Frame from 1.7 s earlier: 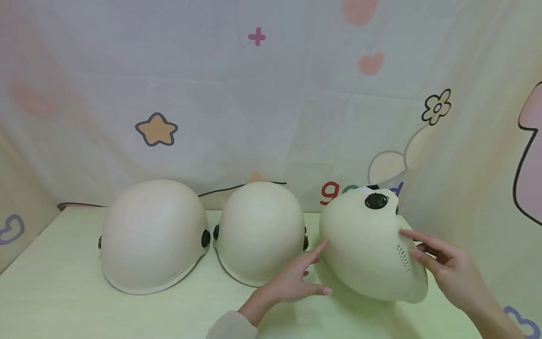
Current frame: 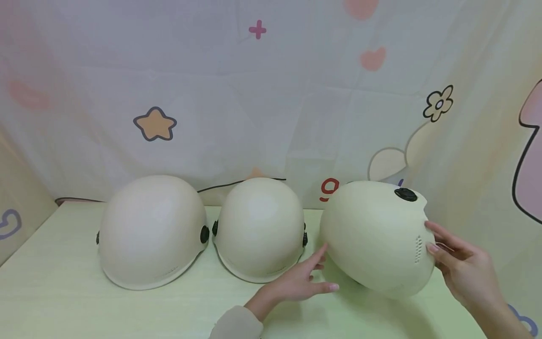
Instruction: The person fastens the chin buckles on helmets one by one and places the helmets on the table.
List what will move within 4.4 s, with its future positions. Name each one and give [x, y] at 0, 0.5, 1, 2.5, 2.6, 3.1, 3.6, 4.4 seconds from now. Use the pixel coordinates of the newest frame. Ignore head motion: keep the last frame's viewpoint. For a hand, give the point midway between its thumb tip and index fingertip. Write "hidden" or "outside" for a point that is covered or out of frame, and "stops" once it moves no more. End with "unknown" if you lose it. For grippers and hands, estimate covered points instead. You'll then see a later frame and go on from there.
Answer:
cream helmet with black lining: [377, 239] [376, 238] [378, 240] [353, 231] stops
left hand: [332, 255] [328, 250] [334, 252] [326, 244] unknown
right hand: [418, 230] [422, 232] [424, 242] [384, 247] [384, 247] [383, 248] stops

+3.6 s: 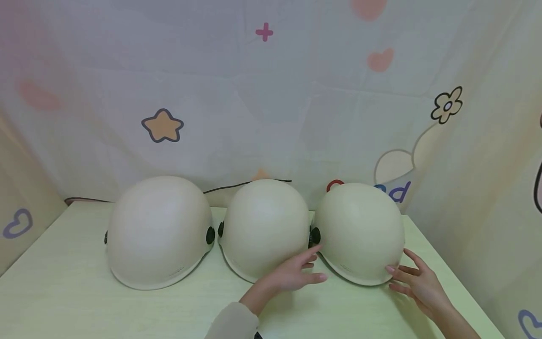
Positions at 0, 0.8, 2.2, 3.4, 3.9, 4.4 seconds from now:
left hand: [323, 253] [277, 260] [234, 245] [235, 246] [237, 242] [234, 236]
right hand: [390, 251] [391, 255] [319, 248] [306, 251] [306, 247] [308, 236]

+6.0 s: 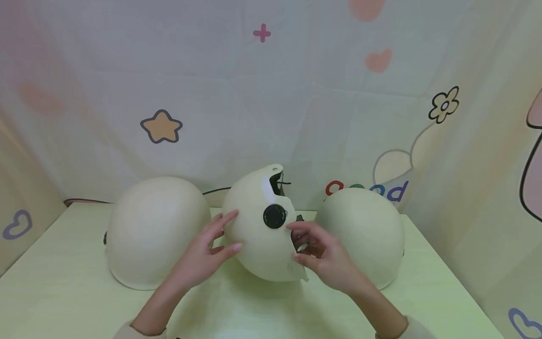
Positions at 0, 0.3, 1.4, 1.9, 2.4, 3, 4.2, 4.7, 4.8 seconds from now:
cream helmet with red chin buckle: [263, 224] [265, 226] [264, 233] [268, 237] [269, 241] [271, 246] stops
left hand: [246, 224] [247, 226] [250, 221] [241, 229] [237, 233] [235, 237] stops
right hand: [292, 238] [290, 239] [278, 270] [286, 268] [303, 260] [332, 223] [326, 226] [334, 240] [338, 247]

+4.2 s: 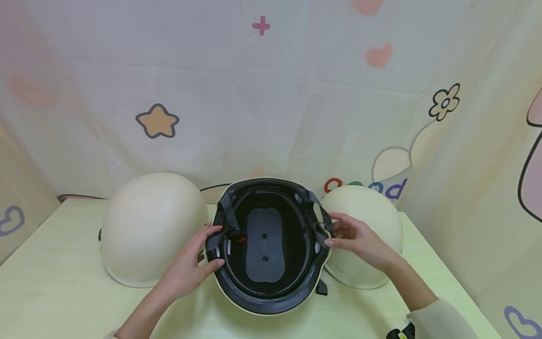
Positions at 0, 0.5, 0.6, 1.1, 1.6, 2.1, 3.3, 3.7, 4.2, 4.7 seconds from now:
right hand: [325, 224] [333, 238] [337, 245] [350, 243] [356, 223] [336, 201] [341, 211] [348, 206] [345, 210] [341, 205]

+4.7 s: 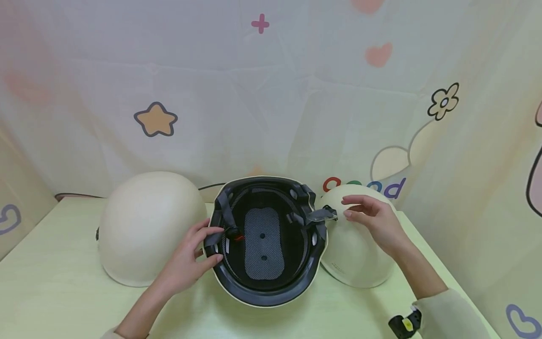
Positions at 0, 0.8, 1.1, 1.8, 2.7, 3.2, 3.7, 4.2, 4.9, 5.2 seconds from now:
left hand: [230, 238] [232, 237] [231, 237] [225, 230] [215, 220] [216, 219] [208, 225] [210, 223] [215, 220] [217, 221]
right hand: [340, 204] [306, 224] [310, 223] [315, 222] [319, 217] [320, 218] [328, 223] [327, 221] [327, 226] [326, 230]

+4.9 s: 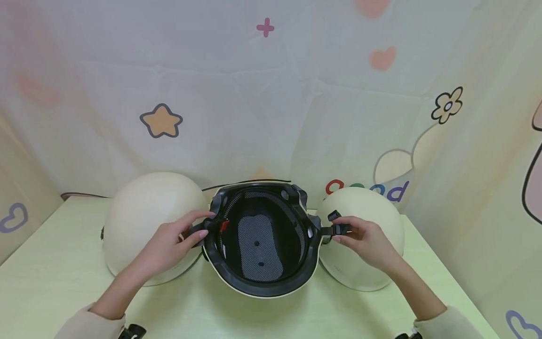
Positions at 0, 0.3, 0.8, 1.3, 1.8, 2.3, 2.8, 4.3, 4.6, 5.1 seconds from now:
left hand: [219, 221] [220, 222] [216, 223] [218, 226] [221, 228] [222, 229] [220, 225] [242, 218] [245, 215] [249, 218]
right hand: [331, 229] [330, 232] [331, 229] [330, 227] [326, 228] [325, 228] [325, 220] [291, 218] [278, 223] [271, 225]

